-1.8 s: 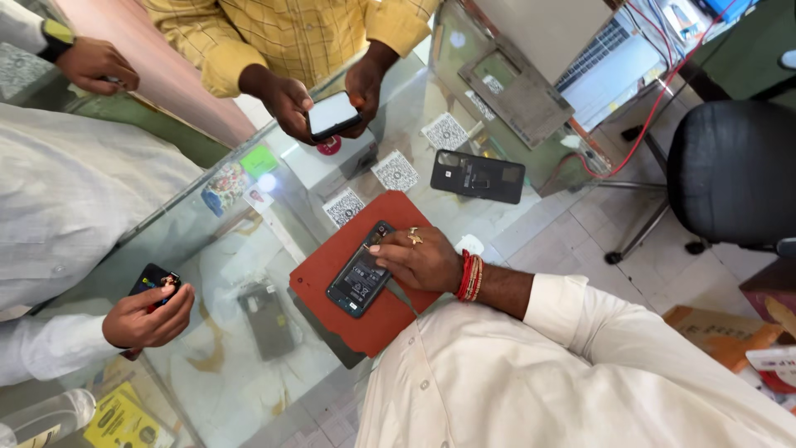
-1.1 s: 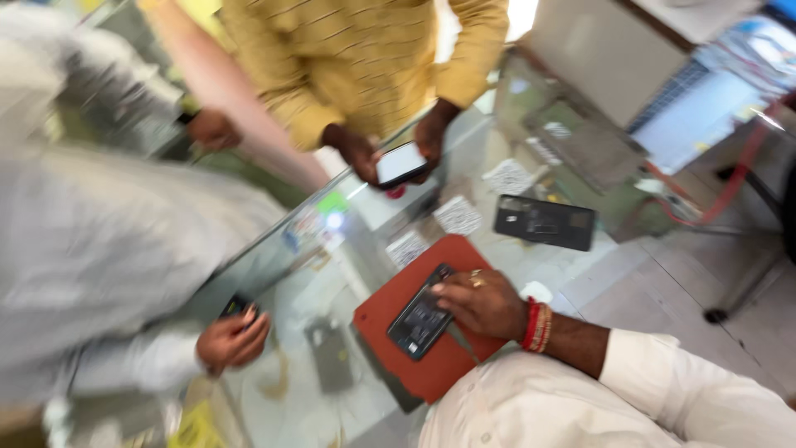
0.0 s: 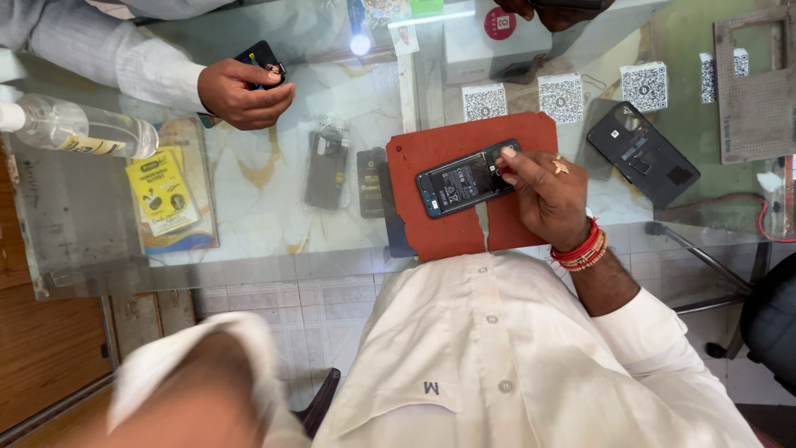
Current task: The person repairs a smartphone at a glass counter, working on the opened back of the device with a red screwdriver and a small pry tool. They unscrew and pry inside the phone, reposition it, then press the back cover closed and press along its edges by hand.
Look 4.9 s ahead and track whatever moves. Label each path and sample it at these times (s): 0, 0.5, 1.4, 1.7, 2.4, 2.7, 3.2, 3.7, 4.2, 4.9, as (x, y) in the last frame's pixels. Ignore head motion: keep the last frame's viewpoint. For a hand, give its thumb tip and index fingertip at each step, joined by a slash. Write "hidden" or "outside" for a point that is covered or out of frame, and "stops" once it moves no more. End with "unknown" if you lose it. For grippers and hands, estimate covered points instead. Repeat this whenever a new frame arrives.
opened black smartphone: (469, 179) (469, 181) (468, 174) (468, 171) (472, 170) (473, 167) (469, 169) (480, 172) (469, 170) (486, 172)
small red screwdriver: hidden (493, 173) hidden hidden hidden hidden hidden (510, 161) (508, 167) (505, 165)
left hand: (376, 329)/(302, 299) (439, 231)/(421, 172) (444, 206)/(425, 147) (456, 194)/(433, 127) (453, 202)/(450, 176) (511, 237)/(551, 197) (460, 185)/(461, 116) (445, 211)/(432, 145) (449, 226)/(410, 179) (481, 199)/(485, 144)

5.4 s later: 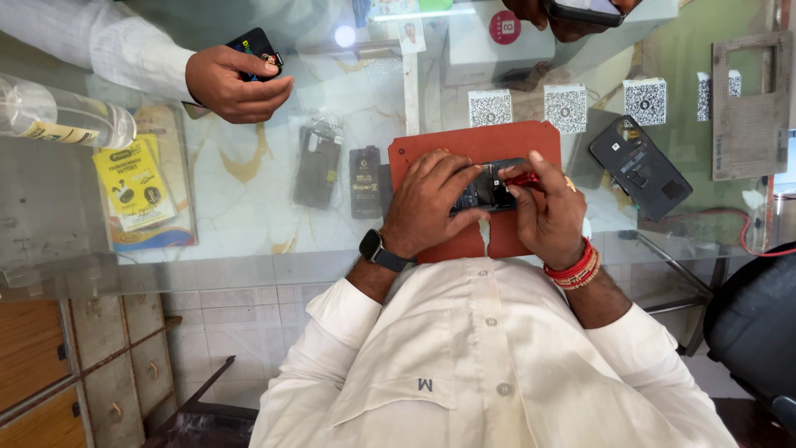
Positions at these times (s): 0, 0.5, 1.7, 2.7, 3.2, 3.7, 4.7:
small red screwdriver: (522, 179) (528, 163) (510, 155) (504, 161) (509, 157) (515, 153) (552, 165)
left hand: (482, 217)/(475, 167) (474, 201)/(468, 183) (481, 214)/(479, 180) (490, 215)/(488, 177) (490, 217)/(487, 177) (492, 216)/(481, 175) (492, 167)/(505, 148)
right hand: (516, 183)/(532, 150) (522, 166)/(554, 131) (511, 155)/(501, 132) (503, 162)/(504, 134) (501, 168)/(504, 140) (518, 157)/(525, 122) (546, 166)/(579, 141)

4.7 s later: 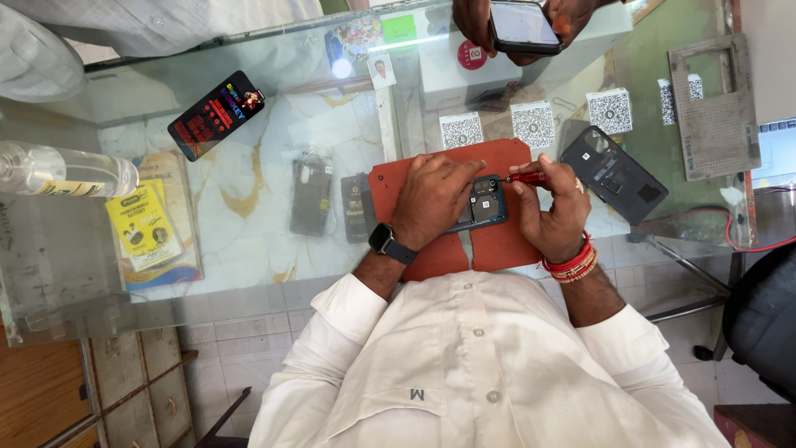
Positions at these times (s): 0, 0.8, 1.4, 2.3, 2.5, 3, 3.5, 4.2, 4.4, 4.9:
left hand: (470, 184)/(480, 165) (448, 185)/(413, 172) (449, 190)/(418, 175) (471, 232)/(467, 180) stops
right hand: (519, 179)/(543, 154) (516, 176)/(505, 151) (501, 182)/(495, 165) (522, 171)/(515, 163) (521, 173)/(514, 169) (511, 169)/(524, 160) (521, 173)/(520, 166) (514, 171)/(524, 165) (517, 170)/(520, 163) (505, 173)/(523, 163)

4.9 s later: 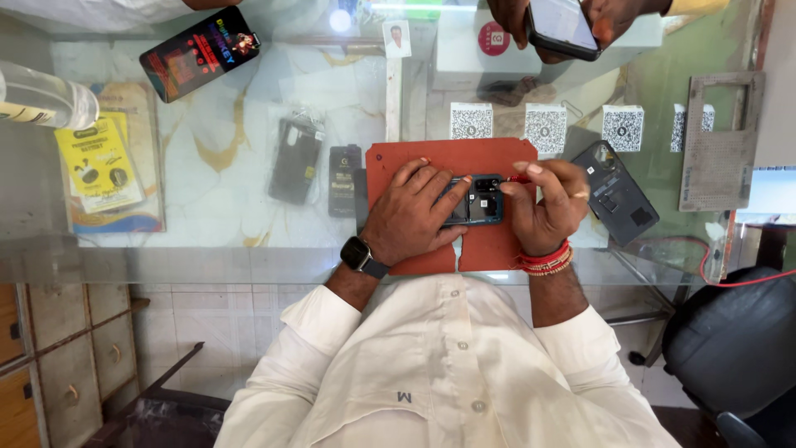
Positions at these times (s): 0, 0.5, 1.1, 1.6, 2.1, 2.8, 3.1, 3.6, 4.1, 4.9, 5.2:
small red screwdriver: (517, 179) (517, 179) (515, 173) (519, 174) (526, 173) (530, 171) (528, 169) (529, 172) (532, 170) (534, 202) (530, 204)
left hand: (462, 230)/(469, 178) (461, 231)/(467, 178) (461, 229)/(469, 175) (463, 228)/(469, 174) (463, 225)/(468, 172) (464, 225)/(468, 170) (473, 246)/(459, 167) (448, 290)/(457, 250) (388, 203)/(468, 171) (454, 232)/(459, 186) (450, 230)/(462, 178)
right hand: (507, 174)/(529, 168) (520, 173)/(531, 169) (521, 168)/(526, 159) (526, 169)/(529, 161) (523, 170)/(536, 149) (524, 167)/(535, 147) (519, 168)/(537, 147) (532, 174)/(549, 144) (526, 170)/(549, 144) (531, 202)/(566, 181) (526, 202)/(558, 183)

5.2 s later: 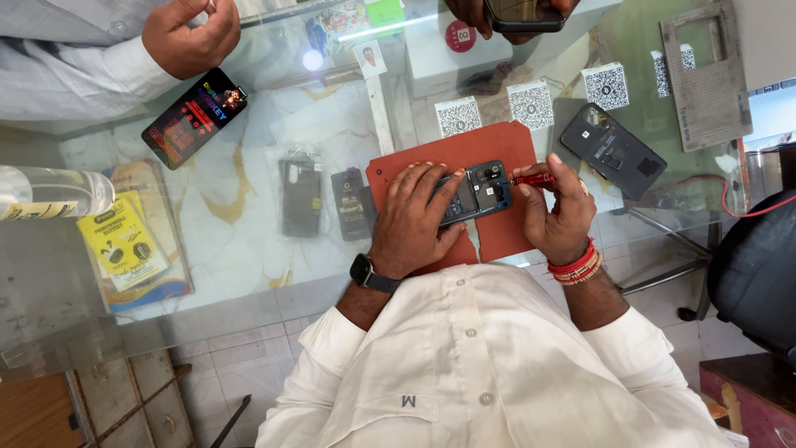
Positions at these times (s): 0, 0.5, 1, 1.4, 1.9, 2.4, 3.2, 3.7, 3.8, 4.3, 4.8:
small red screwdriver: (530, 180) (515, 182) hidden hidden hidden (509, 166) (518, 166) (537, 188) (533, 189) hidden hidden
right hand: (526, 180)/(551, 152) (502, 185)/(524, 164) (508, 179)/(508, 161) (505, 182)/(501, 163) (507, 178)/(507, 149) (514, 176)/(515, 149) (512, 179)/(528, 147) (529, 193)/(557, 161) (528, 191)/(553, 162) (520, 207)/(517, 191) (501, 204)/(499, 181)

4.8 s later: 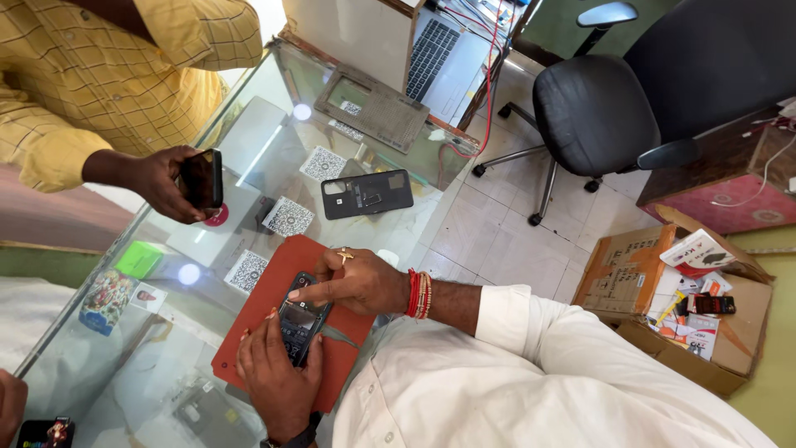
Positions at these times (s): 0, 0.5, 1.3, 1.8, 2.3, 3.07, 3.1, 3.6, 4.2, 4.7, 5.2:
small red screwdriver: hidden hidden hidden hidden (320, 272) (325, 295) (325, 297) hidden hidden hidden (324, 299)
right hand: (327, 299)/(294, 297) (329, 300)/(284, 301) (322, 296)/(289, 302) (322, 290)/(300, 277) (328, 273)/(304, 256) (330, 300)/(312, 283) (329, 305)/(313, 285) (341, 298)/(312, 309) (325, 304)/(293, 304) (334, 288)/(302, 295) (326, 298)/(304, 291)

